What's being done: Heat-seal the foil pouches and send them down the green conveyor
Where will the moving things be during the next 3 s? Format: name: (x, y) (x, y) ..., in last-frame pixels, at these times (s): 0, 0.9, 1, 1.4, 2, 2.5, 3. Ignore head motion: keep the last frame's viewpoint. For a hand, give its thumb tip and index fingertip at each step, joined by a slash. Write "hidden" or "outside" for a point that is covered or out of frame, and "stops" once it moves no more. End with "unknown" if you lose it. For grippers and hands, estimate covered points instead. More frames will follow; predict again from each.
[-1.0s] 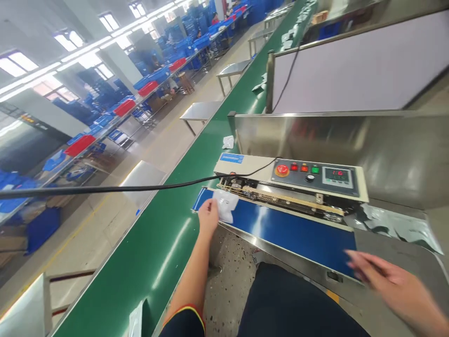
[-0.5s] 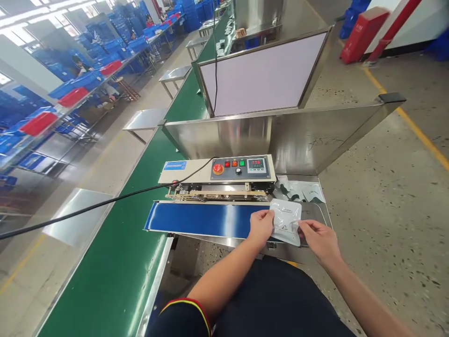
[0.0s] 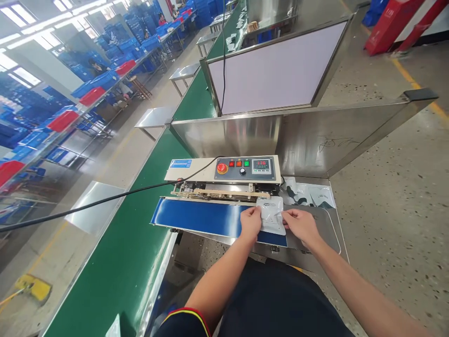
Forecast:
silver-white foil pouch: (271, 215) (154, 198) stops
silver-white foil pouch: hidden (346, 196) (340, 201) (313, 226) (288, 216) (247, 211) (213, 208)
silver-white foil pouch: hidden hidden hidden hidden hidden (292, 191) (308, 209)
left hand: (262, 204)/(262, 214) (283, 215)/(281, 208) (301, 216)/(297, 200) (298, 218)/(301, 219) (275, 207)/(278, 216) (235, 210)/(233, 208) (295, 216)/(295, 206)
right hand: (279, 214)/(280, 218) (348, 194)/(347, 198) unknown

